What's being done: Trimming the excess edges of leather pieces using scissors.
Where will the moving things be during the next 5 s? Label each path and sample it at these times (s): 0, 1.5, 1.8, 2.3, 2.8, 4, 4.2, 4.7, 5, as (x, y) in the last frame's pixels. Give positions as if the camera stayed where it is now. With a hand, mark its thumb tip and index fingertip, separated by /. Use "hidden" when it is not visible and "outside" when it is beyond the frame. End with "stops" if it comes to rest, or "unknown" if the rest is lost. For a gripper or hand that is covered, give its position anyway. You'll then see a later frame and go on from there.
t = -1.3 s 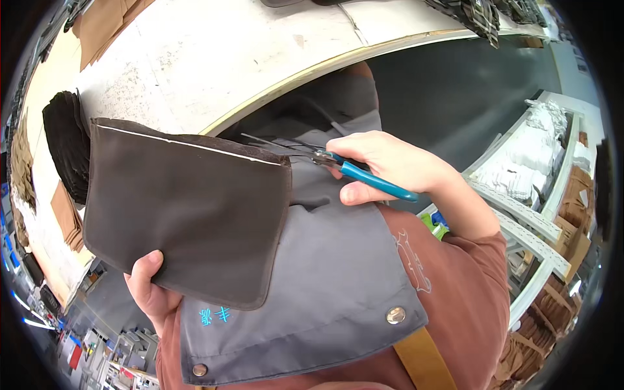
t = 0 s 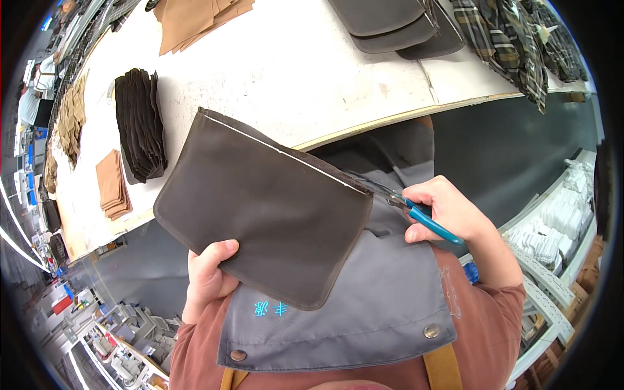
teal-handled scissors: (402, 203) (397, 192) (398, 190) (395, 190) (396, 190) (385, 179) stops
dark brown leather piece: (265, 207) (267, 201) (268, 200) (269, 200) (268, 199) (268, 195) stops
right hand: (397, 243)/(425, 217) (385, 228)/(414, 196) (387, 226)/(415, 194) (386, 226)/(416, 200) (386, 226)/(421, 201) (373, 215)/(406, 188) stops

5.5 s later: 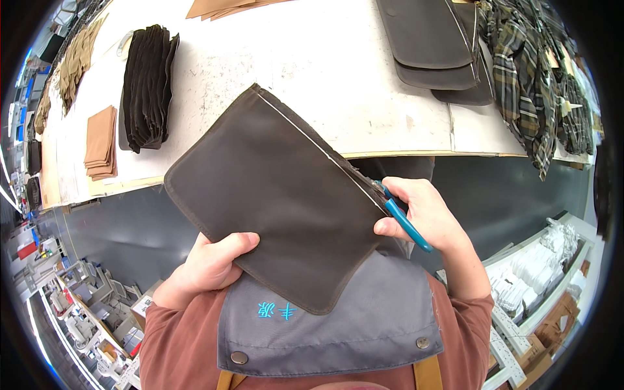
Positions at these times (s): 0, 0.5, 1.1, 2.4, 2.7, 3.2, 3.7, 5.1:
teal-handled scissors: (388, 200) (390, 200) (394, 189) (383, 184) (382, 182) (377, 178) (378, 176) (372, 140)
right hand: (366, 233)/(403, 210) (369, 232)/(407, 214) (376, 221)/(407, 206) (358, 214)/(399, 203) (360, 211)/(398, 202) (353, 207)/(390, 190) (353, 207)/(392, 195) (352, 175)/(378, 162)

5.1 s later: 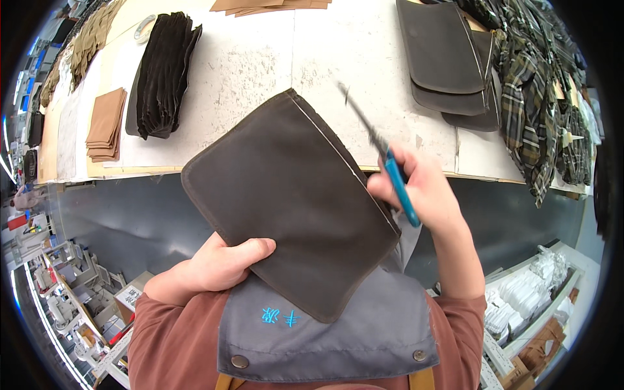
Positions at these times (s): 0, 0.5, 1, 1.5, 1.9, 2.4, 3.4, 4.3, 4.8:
teal-handled scissors: (385, 156) (386, 196) (384, 193) (382, 193) (384, 191) (382, 175) (379, 176) (374, 161) (374, 163)
left hand: (270, 245)/(284, 220) (269, 242)/(286, 227) (270, 239)/(290, 222) (271, 237)/(286, 225) (272, 234)/(288, 222) (275, 233)/(295, 217) (278, 230)/(297, 215) stops
right hand: (364, 187)/(388, 177) (360, 215)/(387, 204) (358, 211)/(392, 211) (357, 212)/(392, 212) (356, 210)/(392, 212) (362, 193)/(389, 187) (353, 195)/(393, 198) (347, 179)/(384, 181) (347, 181)/(387, 188)

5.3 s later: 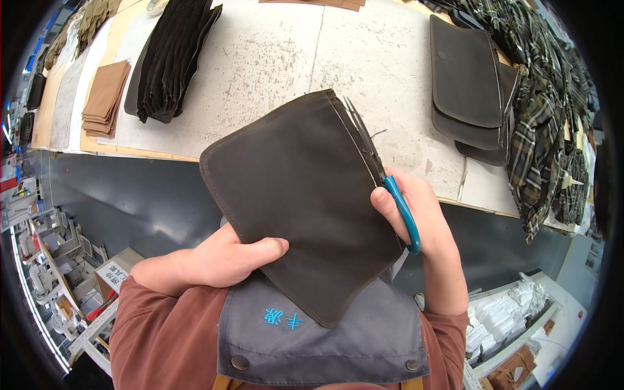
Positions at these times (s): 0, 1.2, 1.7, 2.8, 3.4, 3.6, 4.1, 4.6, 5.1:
teal-handled scissors: (386, 179) (400, 130) (424, 130) (475, 229) (454, 219) (446, 217) (429, 207) (420, 196) (414, 194)
dark brown leather piece: (304, 205) (303, 205) (300, 206) (462, 88) stops
dark brown leather piece: hidden hidden hidden (143, 58) (143, 58) (143, 58) (142, 62) (134, 42) (75, 31)
left hand: (284, 241)/(304, 226) (285, 242)/(306, 224) (277, 245)/(297, 228) (361, 234)/(395, 215) (146, 87)/(133, 69) (149, 102)/(138, 81) (151, 110)/(141, 87) (112, 80)/(118, 76) (65, 77)/(86, 82)
right hand: (358, 196)/(390, 203) (358, 168)/(378, 152) (381, 147)/(402, 155) (462, 227)/(454, 231) (442, 219)/(438, 222) (430, 217)/(429, 218) (412, 206)/(417, 208) (402, 194)/(408, 200) (395, 196)/(401, 205)

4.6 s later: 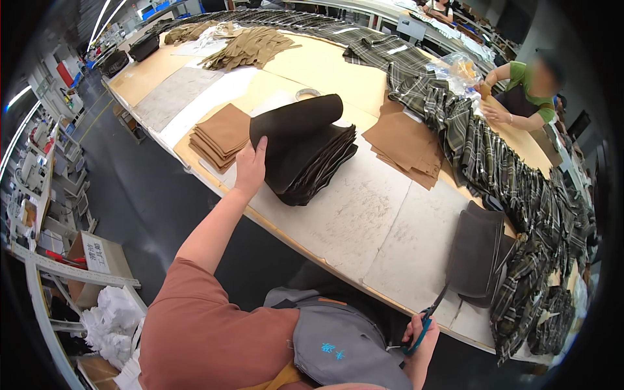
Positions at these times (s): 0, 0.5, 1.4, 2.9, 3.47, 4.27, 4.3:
teal-handled scissors: (427, 318) (424, 316) (436, 297) (439, 306) (404, 354) (427, 326) (427, 326)
dark brown leather piece: (293, 125) (274, 78) (397, 286) (354, 308) (347, 305) (363, 315) (364, 314)
left hand: (266, 140)/(266, 138) (255, 108)/(256, 125) (372, 326)/(398, 321) (328, 320)/(343, 305) (314, 315)/(328, 297) (320, 317)/(331, 297) (320, 317)/(331, 297)
right hand: (417, 315)/(418, 320) (411, 315)/(413, 322) (409, 302)/(418, 302) (406, 317)/(415, 314) (389, 362)/(398, 361) (398, 334)/(408, 333) (397, 333)/(407, 333)

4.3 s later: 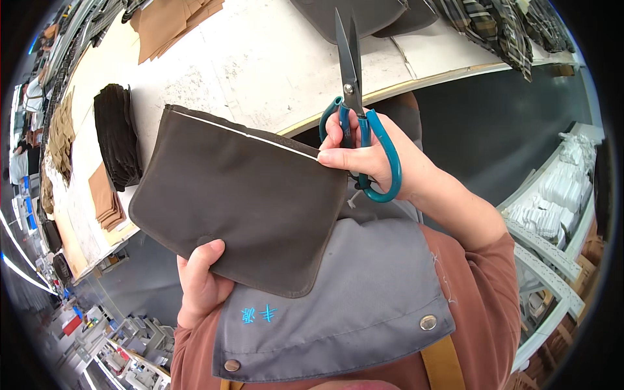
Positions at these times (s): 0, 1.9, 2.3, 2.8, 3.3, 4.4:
teal-handled scissors: (354, 113) (393, 173) (395, 174) (395, 174) (395, 175) (388, 168)
dark brown leather piece: (239, 198) (253, 191) (252, 191) (251, 189) stops
left hand: (211, 247)/(215, 210) (222, 239)/(229, 202) (223, 237)/(230, 202) (225, 236)/(231, 202) (227, 235)/(232, 201) (229, 230)/(235, 197)
right hand: (322, 162)/(338, 147) (383, 202)/(410, 175) (385, 202)/(419, 175) (385, 204)/(421, 180) (385, 206)/(421, 182) (378, 200)/(414, 179)

